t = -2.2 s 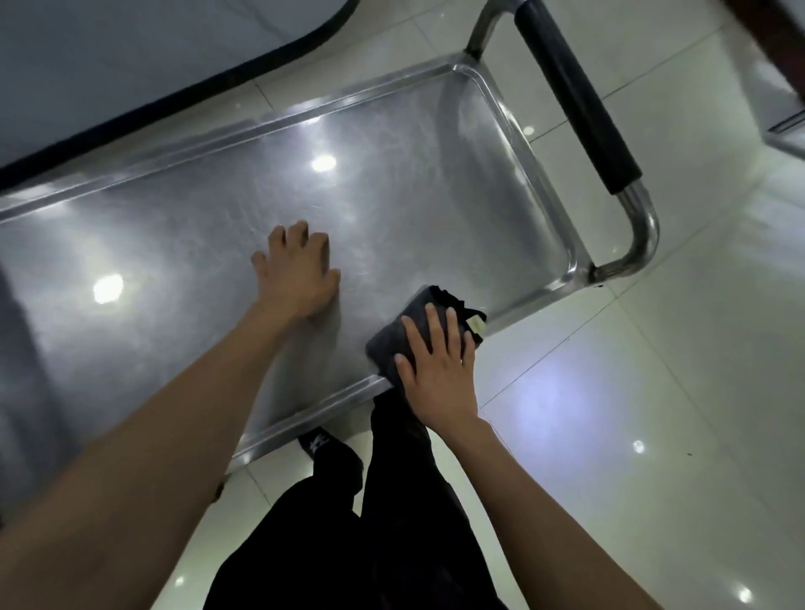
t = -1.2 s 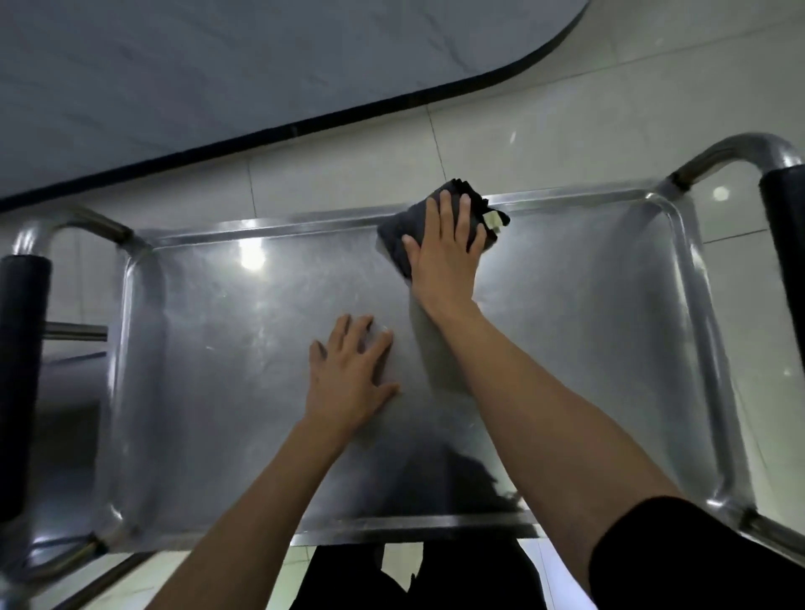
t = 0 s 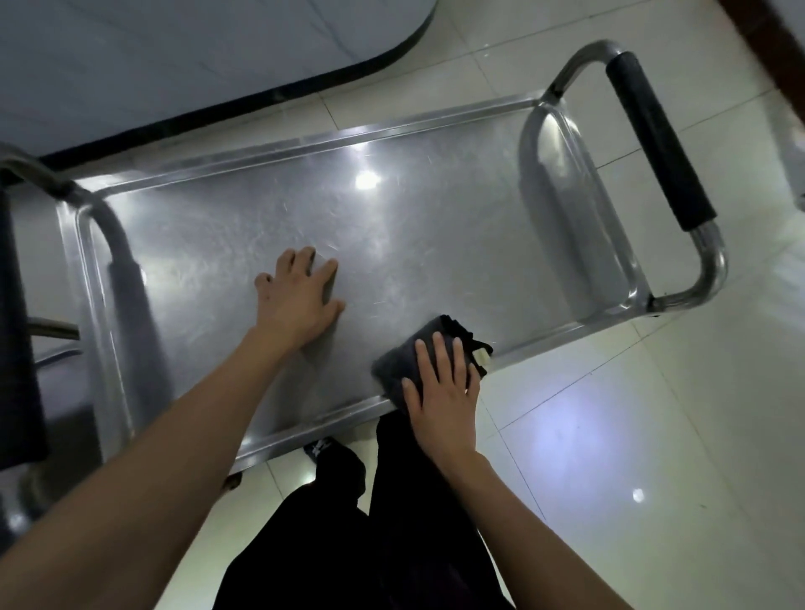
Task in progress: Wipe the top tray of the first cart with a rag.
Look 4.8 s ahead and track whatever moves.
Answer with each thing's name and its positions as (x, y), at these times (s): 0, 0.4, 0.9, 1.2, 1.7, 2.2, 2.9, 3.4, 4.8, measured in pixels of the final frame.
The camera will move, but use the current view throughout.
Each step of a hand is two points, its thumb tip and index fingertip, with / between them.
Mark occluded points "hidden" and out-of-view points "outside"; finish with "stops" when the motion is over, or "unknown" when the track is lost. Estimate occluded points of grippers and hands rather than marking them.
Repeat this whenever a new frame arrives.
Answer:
dark gray folded rag: (430, 360) (398, 282) (339, 149) (339, 156) (375, 313) (374, 373) (301, 189) (283, 174) (305, 345)
left hand: (341, 303)/(330, 261) (334, 294)/(309, 249) (331, 291)/(304, 244) (302, 306)/(280, 269) (299, 311)/(284, 265) (288, 314)/(271, 272) (281, 317)/(256, 279) (280, 317)/(253, 278) (228, 353)/(221, 334)
right hand: (412, 377)/(426, 343) (377, 292)/(391, 261) (319, 162)/(329, 130) (318, 170)/(328, 140) (355, 332)/(368, 296) (353, 389)/(367, 353) (280, 199)/(288, 168) (264, 192)/(268, 158) (298, 363)/(292, 325)

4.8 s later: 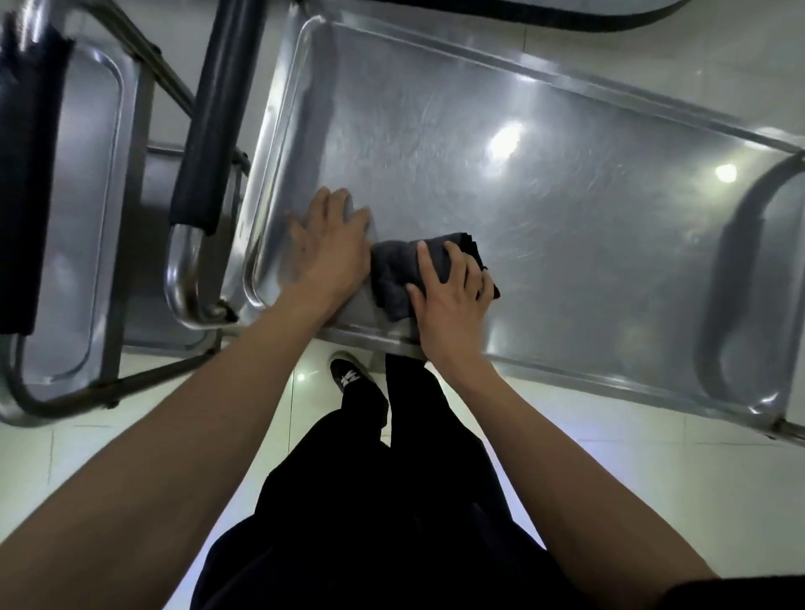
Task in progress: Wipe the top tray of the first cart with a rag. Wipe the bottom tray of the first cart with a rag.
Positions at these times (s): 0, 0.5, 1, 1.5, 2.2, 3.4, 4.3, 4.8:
dark gray folded rag: (430, 274) (449, 74) (413, 100) (349, 258) (319, 267) (401, 137) (445, 310) (446, 405)
left hand: (363, 242)/(363, 221) (375, 258)/(360, 225) (374, 258)/(357, 225) (297, 362)/(293, 347) (287, 343)/(280, 324) (371, 259)/(345, 217) (355, 358)/(355, 334) (371, 487)/(367, 452)
right hand: (415, 287)/(429, 249) (436, 73)/(457, 35) (396, 107)/(404, 76) (340, 282)/(345, 240) (322, 285)/(327, 244) (399, 153)/(384, 118) (424, 342)/(436, 304) (442, 441)/(443, 405)

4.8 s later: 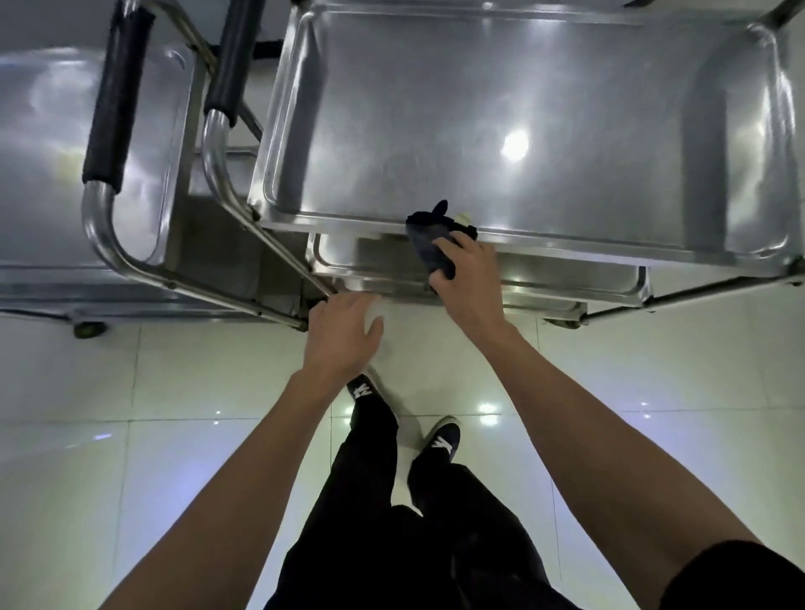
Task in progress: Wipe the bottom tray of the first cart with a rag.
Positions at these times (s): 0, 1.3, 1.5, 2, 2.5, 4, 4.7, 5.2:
dark gray folded rag: (439, 240) (411, 249) (411, 250) (406, 251) (404, 255) (391, 248) (489, 259) (406, 240)
left hand: (379, 316)/(375, 294) (351, 282)/(354, 267) (350, 282)/(353, 267) (349, 286)/(350, 268) (349, 298)/(348, 276) (349, 292)/(343, 279) (440, 292)/(440, 282) (349, 272)/(347, 268)
right hand: (440, 274)/(437, 245) (408, 253)/(411, 234) (409, 256)/(410, 238) (403, 256)/(402, 235) (398, 260)/(399, 239) (388, 255)/(384, 235) (485, 263)/(485, 243) (400, 244)/(398, 225)

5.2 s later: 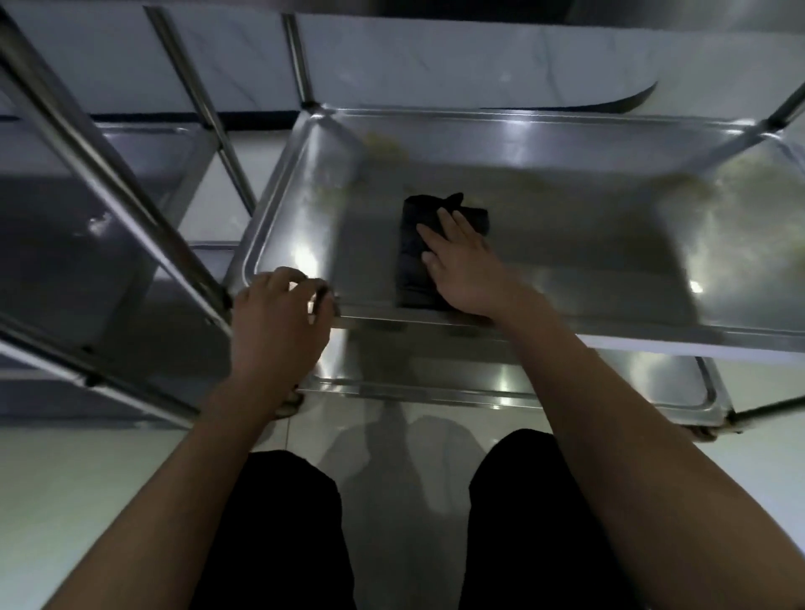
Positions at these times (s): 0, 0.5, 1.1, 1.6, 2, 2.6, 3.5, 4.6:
dark gray folded rag: (439, 247) (305, 214) (456, 210) (590, 222) (504, 199) (317, 186) (551, 252) (595, 279)
left hand: (323, 293)/(319, 292) (318, 301)/(318, 289) (402, 284)/(392, 295) (494, 282)/(486, 280) (367, 270)/(366, 259) (361, 275)/(363, 253) (518, 324)/(494, 305) (540, 323)/(516, 320)
right hand: (428, 250)/(423, 220) (286, 220)/(284, 197) (447, 216)/(441, 193) (580, 228)/(579, 203) (490, 203)/(486, 184) (302, 186)/(298, 173) (546, 264)/(536, 238) (589, 289)/(582, 254)

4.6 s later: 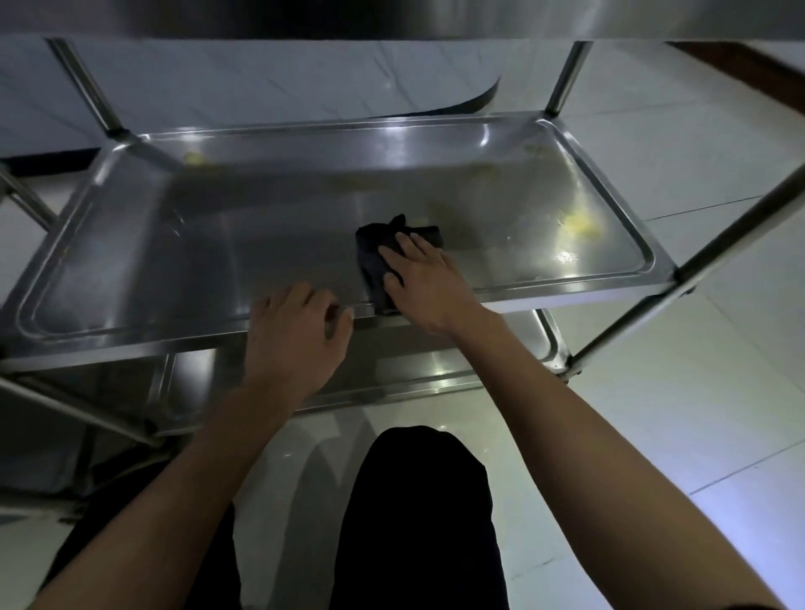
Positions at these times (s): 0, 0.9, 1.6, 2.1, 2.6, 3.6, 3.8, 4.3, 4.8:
dark gray folded rag: (395, 262) (610, 238) (395, 249) (460, 235) (603, 217) (377, 224) (377, 222) (548, 205) (563, 194)
left hand: (344, 311)/(328, 313) (451, 306)/(434, 293) (352, 310)/(352, 310) (444, 271)/(437, 284) (452, 274)/(443, 295) (333, 285)/(336, 283) (339, 276)/(337, 282) (457, 250)/(446, 263) (464, 248)/(454, 262)
right hand: (388, 271)/(383, 241) (604, 237)/(598, 216) (385, 260)/(378, 232) (454, 235)/(450, 209) (595, 208)/(595, 188) (367, 231)/(356, 208) (372, 226)/(362, 206) (540, 203)/(539, 183) (552, 189)/(549, 173)

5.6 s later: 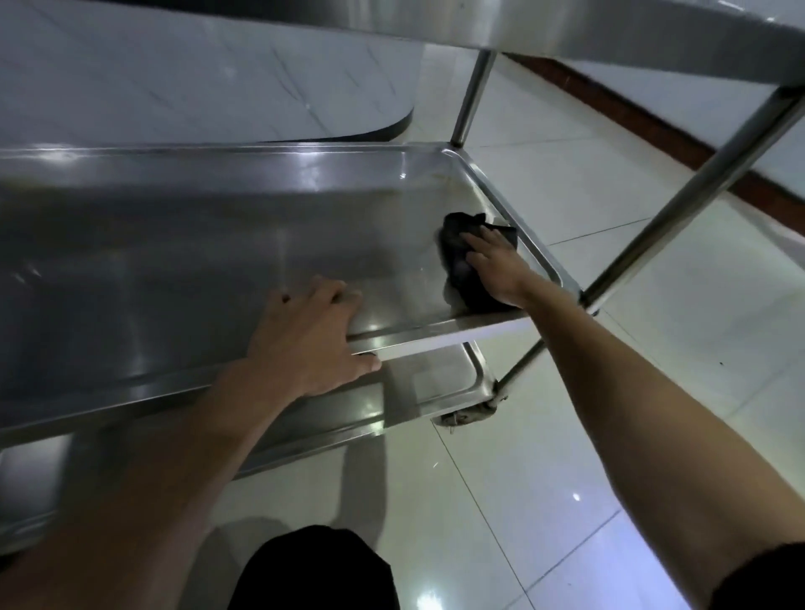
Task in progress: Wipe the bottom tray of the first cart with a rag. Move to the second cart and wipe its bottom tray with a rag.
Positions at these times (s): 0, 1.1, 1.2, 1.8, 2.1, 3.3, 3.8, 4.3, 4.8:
dark gray folded rag: (477, 255) (427, 321) (425, 320) (368, 446) hidden hidden outside outside outside
left hand: (390, 356)/(360, 294) (353, 348)/(345, 320) (342, 348)/(341, 325) (155, 504)/(193, 444) unknown
right hand: (473, 255)/(466, 256) (408, 353)/(419, 312) (409, 353)/(417, 316) (379, 508)/(376, 419) unknown

